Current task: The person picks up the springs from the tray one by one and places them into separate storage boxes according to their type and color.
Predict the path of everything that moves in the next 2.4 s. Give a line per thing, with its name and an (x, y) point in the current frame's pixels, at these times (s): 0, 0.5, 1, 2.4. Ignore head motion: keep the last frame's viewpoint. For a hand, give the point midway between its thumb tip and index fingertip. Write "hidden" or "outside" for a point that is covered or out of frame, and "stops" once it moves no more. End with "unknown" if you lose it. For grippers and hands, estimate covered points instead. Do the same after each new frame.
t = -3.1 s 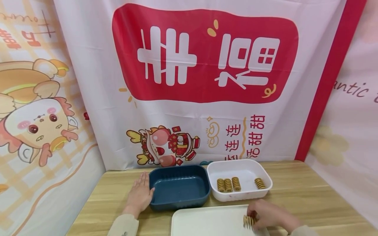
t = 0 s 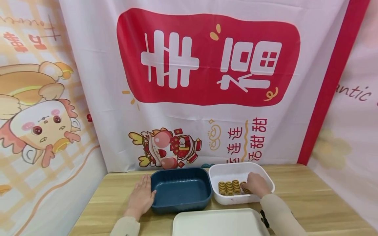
right hand: (243, 184) (253, 166) (252, 168) (251, 169)

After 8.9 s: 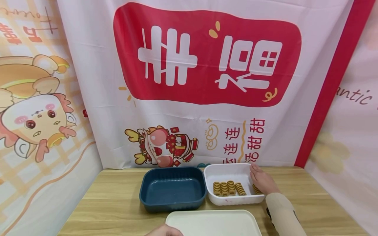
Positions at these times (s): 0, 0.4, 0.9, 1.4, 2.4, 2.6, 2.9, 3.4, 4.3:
small brown spring: hidden hidden hidden (183, 227) (179, 206) (178, 202) (176, 199) (173, 196) (172, 191)

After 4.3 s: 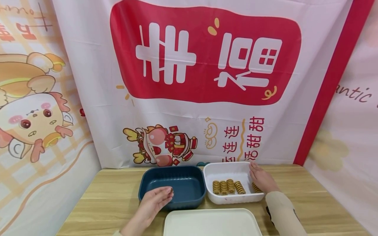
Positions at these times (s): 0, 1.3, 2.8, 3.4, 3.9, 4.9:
small brown spring: (171, 191) (161, 187) hidden hidden hidden (159, 192)
left hand: (170, 188) (166, 186) (156, 195) (159, 193) (169, 190) (178, 208)

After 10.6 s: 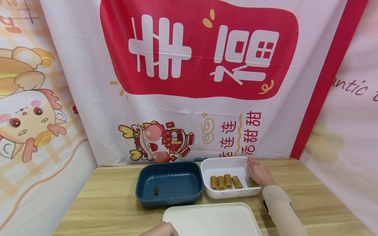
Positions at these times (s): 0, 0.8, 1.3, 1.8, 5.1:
small brown spring: hidden hidden hidden (181, 233) (164, 185)
left hand: outside outside (180, 231) (180, 227) (165, 189)

